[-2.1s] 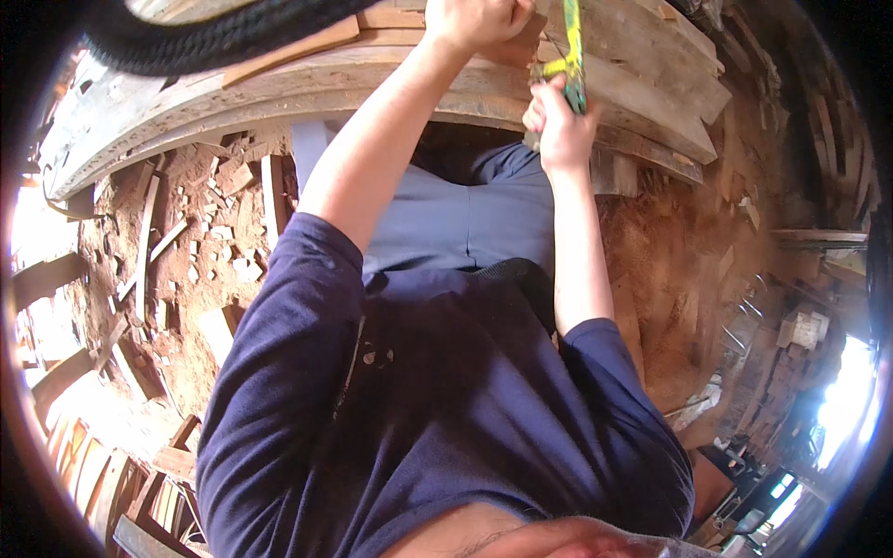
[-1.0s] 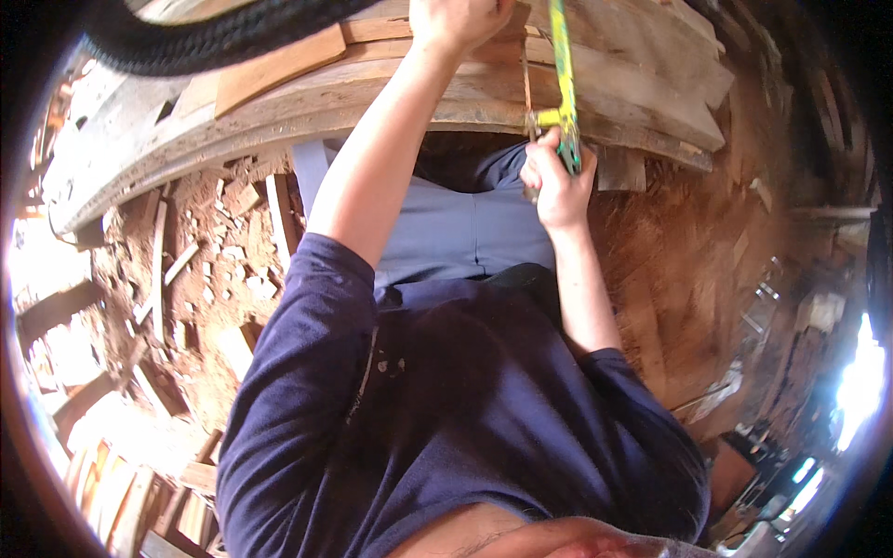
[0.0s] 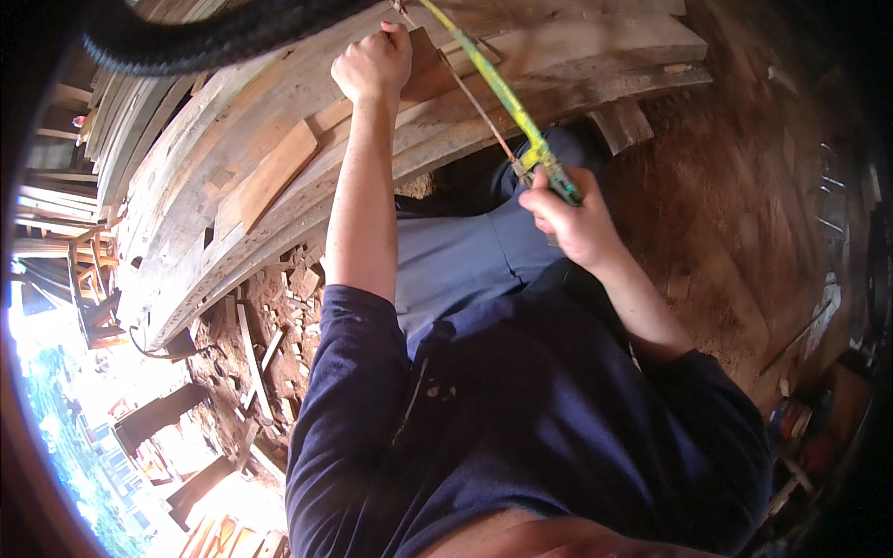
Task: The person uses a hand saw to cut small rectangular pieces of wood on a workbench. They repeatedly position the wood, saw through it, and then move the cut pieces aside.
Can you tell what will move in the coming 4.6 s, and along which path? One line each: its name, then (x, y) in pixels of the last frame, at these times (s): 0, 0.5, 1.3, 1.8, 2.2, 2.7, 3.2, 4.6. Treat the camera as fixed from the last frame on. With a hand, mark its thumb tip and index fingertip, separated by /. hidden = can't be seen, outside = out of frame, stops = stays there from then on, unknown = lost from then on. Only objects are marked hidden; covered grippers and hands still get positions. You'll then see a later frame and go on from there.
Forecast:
yellow-green hacksaw: (505, 100) (652, 86) (552, 14) (527, 18) (531, 24) (527, 21) outside (517, 1)
small notched brown wood piece: (417, 70) (422, 71) (420, 94) (428, 81) (420, 87) (402, 93) (402, 93) (422, 83)
left hand: (390, 25)/(385, 56) (391, 28)/(383, 59) (383, 63)/(385, 82) (394, 39)/(386, 61) (441, 50)/(423, 48) (395, 45)/(384, 44) (287, 129)/(271, 127) (420, 40)/(393, 63)
right hand: (521, 193)/(540, 205) (639, 192)/(651, 206) (553, 42)/(571, 52) (529, 38)/(548, 39) (530, 40)/(545, 37) (530, 41)/(545, 36) (534, 39)/(551, 36) (530, 31)/(548, 31)

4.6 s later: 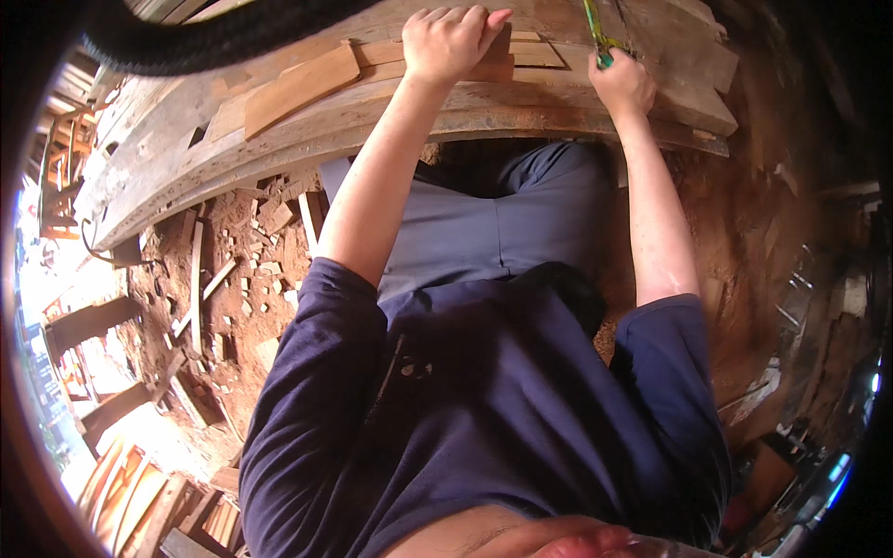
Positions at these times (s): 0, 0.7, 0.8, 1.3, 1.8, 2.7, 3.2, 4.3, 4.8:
yellow-green hacksaw: (594, 22) (547, 16) (548, 14) (552, 39) (542, 33) (553, 34) (551, 31) (539, 41) (535, 35)
left hand: (504, 17)/(469, 26) (505, 7)/(481, 34) (505, 6)/(482, 33) outside/(488, 21) outside/(484, 20) stops
right hand: (595, 52)/(609, 59) (544, 68)/(551, 96) (545, 72)/(553, 104) (539, 96)/(555, 117) (514, 86)/(529, 103) (539, 88)/(560, 111) (539, 85)/(552, 103) (527, 124)/(543, 140) (518, 131)/(533, 146)

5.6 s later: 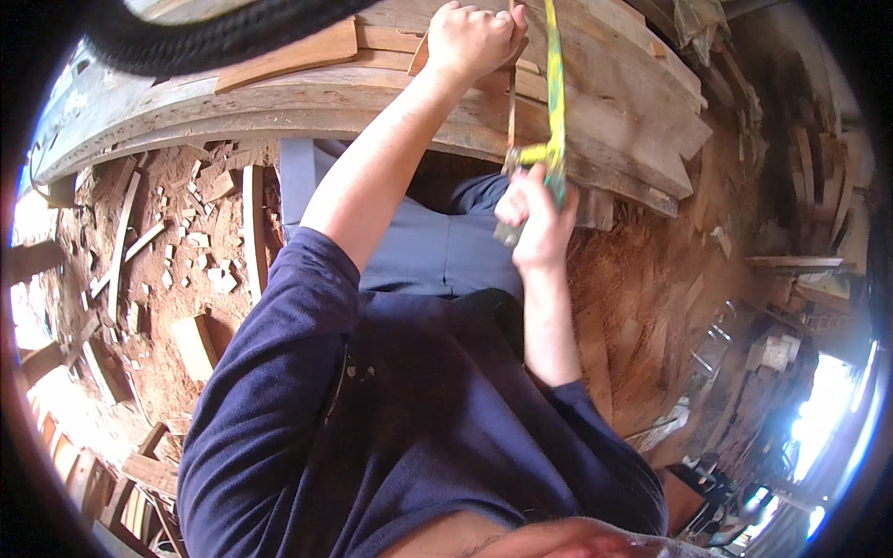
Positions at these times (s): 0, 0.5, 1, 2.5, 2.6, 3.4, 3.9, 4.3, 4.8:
yellow-green hacksaw: (555, 95) (555, 94) (552, 73) (556, 64) (560, 64) (545, 69) (552, 72) (563, 69) (633, 75)
right hand: (519, 169)/(520, 187) (519, 169)/(528, 187) (499, 151)/(512, 169) (520, 126)/(531, 139) (531, 124)/(542, 138) (488, 147)/(496, 158) (491, 151)/(499, 163) (544, 134)/(554, 149) (565, 129)/(577, 150)

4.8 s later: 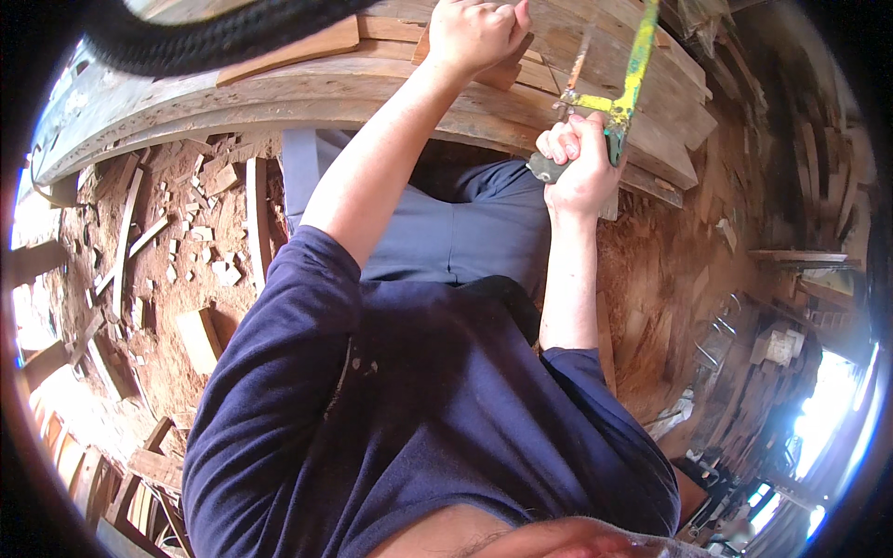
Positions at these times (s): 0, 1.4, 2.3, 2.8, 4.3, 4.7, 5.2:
yellow-green hacksaw: (638, 63) (564, 49) (555, 83) (535, 97) (524, 85) (532, 89) (534, 97)
small notched brown wood piece: (494, 66) (492, 67) (491, 63) (491, 59) (472, 48) (484, 48) (492, 52)
left hand: (524, 8)/(506, 28) (527, 9)/(508, 29) (523, 1)/(503, 25) outside/(499, 22) outside/(465, 18) outside/(473, 22) (504, 3)/(483, 27)
right hand: (569, 117)/(582, 138) (520, 105)/(531, 118) (511, 150)/(521, 169) (488, 174)/(492, 195) (490, 161)/(497, 183) (483, 165)/(493, 184) (501, 167)/(507, 192)

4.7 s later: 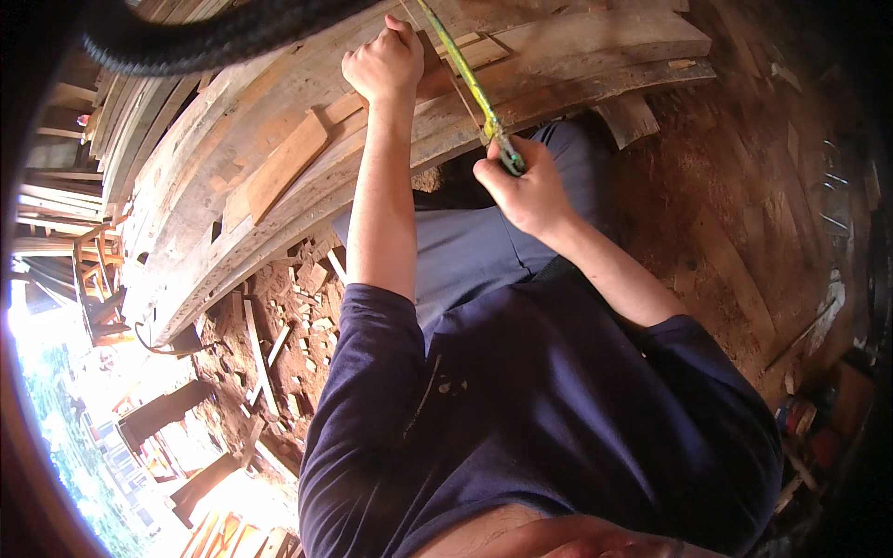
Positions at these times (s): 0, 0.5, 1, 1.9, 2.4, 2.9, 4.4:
yellow-green hacksaw: (466, 77) (466, 85) (547, 11) (502, 6) (509, 10) (509, 11) (517, 16)
small notched brown wood piece: (421, 67) (426, 68) (430, 75) (433, 128) (430, 115) (434, 113) (398, 110)
left hand: (393, 21)/(396, 55) (393, 28)/(401, 55) (398, 30)/(403, 57) (439, 158)/(428, 97) (459, 147)/(407, 73) (459, 141)/(407, 77) (403, 159)/(415, 178)
right hand: (477, 166)/(495, 176) (484, 160)/(504, 177) (508, 12)/(535, 32) (523, 39)/(544, 45) stops

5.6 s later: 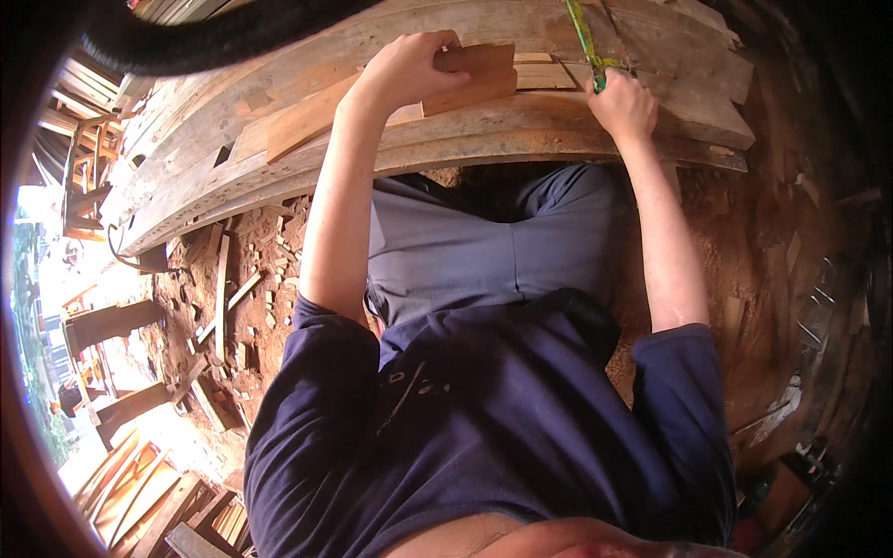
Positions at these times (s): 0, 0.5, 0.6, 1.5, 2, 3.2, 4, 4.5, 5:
yellow-green hacksaw: (583, 35) (585, 33) (585, 32) (559, 23) (559, 45) (538, 39) (550, 60) (538, 60) (546, 82)
small notched brown wood piece: (470, 78) (482, 73) (482, 71) (493, 71) (494, 76) (487, 70) (491, 72) (494, 75) (485, 67)
left hand: (478, 74)/(454, 52) (469, 25)/(457, 50) (467, 21)/(457, 48) (468, 21)/(465, 43) (472, 22)/(467, 42) (465, 26)/(452, 40) (479, 25)/(465, 51) (479, 28)/(465, 54) (473, 14)/(459, 41)
right hand: (591, 81)/(607, 86) (592, 78)/(607, 84) (594, 78)/(608, 84) (554, 62)/(567, 95) (549, 98)/(567, 125) (520, 111)/(536, 130) (521, 109)/(541, 128) (515, 110)/(533, 126) (517, 140)/(535, 154)

